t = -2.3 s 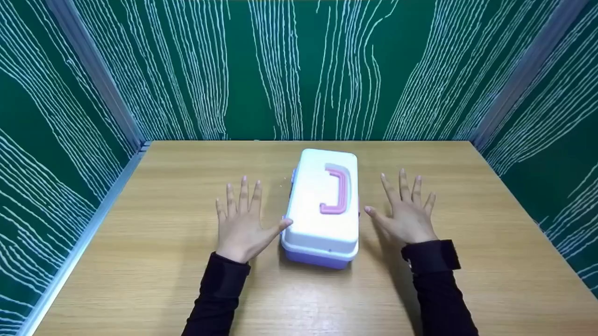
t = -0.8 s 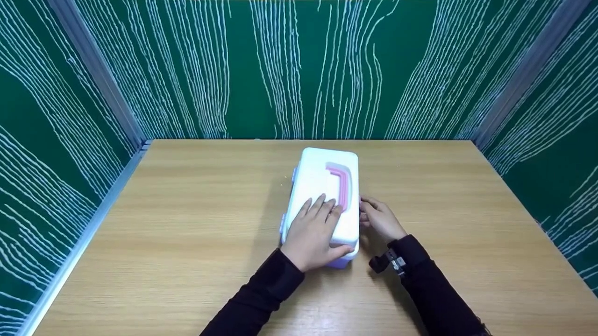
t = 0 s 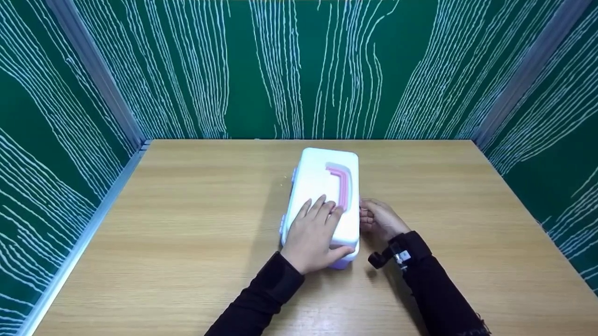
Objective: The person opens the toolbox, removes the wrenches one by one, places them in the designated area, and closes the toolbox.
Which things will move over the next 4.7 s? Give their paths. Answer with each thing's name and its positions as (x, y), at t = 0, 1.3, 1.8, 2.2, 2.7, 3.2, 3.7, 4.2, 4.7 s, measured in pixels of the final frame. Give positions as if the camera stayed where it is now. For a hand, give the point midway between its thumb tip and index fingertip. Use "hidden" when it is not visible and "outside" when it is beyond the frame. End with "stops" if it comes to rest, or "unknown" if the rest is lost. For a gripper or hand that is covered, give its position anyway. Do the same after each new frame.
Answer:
right hand: (369, 202) (380, 192) (385, 196) (375, 205) (371, 208) (369, 209) (372, 203) stops

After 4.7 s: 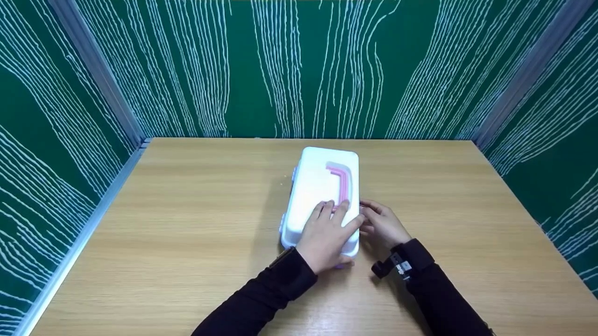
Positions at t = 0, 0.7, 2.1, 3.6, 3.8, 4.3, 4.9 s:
purple toolbox with white lid: (322, 205) (321, 205) (316, 203) (302, 202) (300, 203) (296, 203) (293, 204)
left hand: (369, 237) (366, 225) (329, 190) (253, 183) (248, 184) (239, 186) (230, 198)

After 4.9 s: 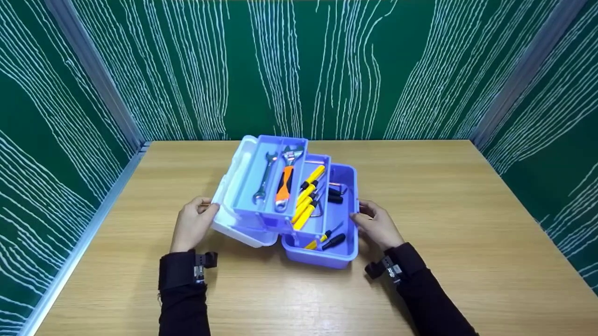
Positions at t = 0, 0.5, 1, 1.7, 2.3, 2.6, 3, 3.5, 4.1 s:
silver open-ended wrench: (265, 178) (265, 178) (265, 178) (265, 178) (265, 178) (265, 178) (250, 184) stops
left hand: (230, 200) (228, 216) (231, 225) (219, 187) (253, 158) (261, 166) (257, 180) stops

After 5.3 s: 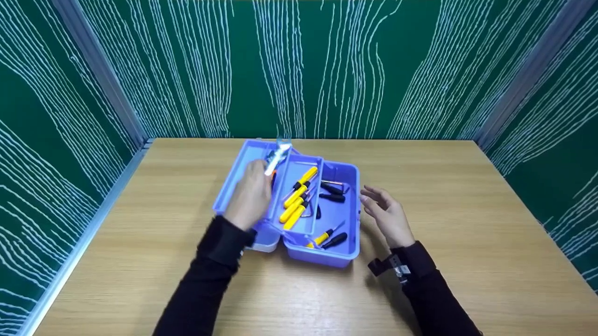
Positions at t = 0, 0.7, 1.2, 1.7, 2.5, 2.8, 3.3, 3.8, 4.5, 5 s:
silver open-ended wrench: (270, 169) (334, 209) (336, 212) (344, 210) (397, 186) (399, 190) (401, 199) (395, 201) (390, 207) (389, 207)
left hand: (281, 169) (341, 218) (344, 223) (332, 213) (237, 186) (238, 188) (233, 190) stops
right hand: (375, 190) (344, 216) (342, 223) (352, 215) (406, 191) (410, 191) (410, 199) (408, 201) (405, 218) (404, 216)

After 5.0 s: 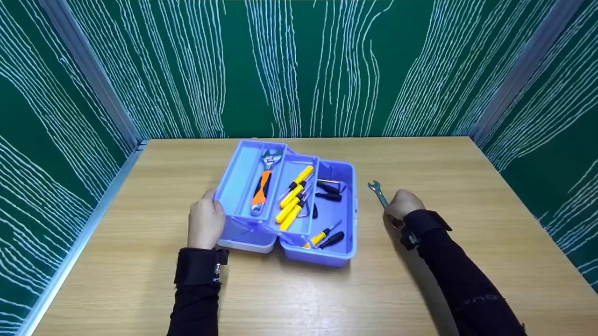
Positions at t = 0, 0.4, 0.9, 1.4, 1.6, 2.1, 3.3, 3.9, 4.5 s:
left hand: (229, 192) (229, 192) (228, 192) (229, 191) (228, 192) (235, 185) (277, 180) (278, 184) (278, 173)
right hand: (400, 213) (399, 211) (385, 187) (364, 198) (362, 200) stops

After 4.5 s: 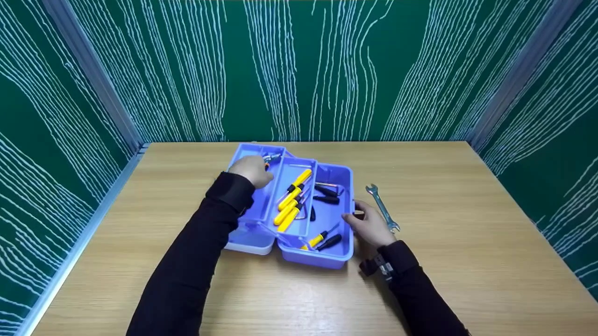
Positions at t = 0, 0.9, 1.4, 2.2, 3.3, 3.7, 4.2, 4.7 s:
orange-handled adjustable wrench: (258, 175) (252, 164) (278, 173) (330, 207) (369, 199) (399, 187) (419, 189) (421, 198)
left hand: (276, 175) (268, 161) (289, 173) (336, 214) (291, 193) (250, 183) (234, 186) (229, 192)
right hand: (358, 206) (360, 202) (373, 186) (338, 206) (376, 191) (406, 179) (424, 183) (426, 193)

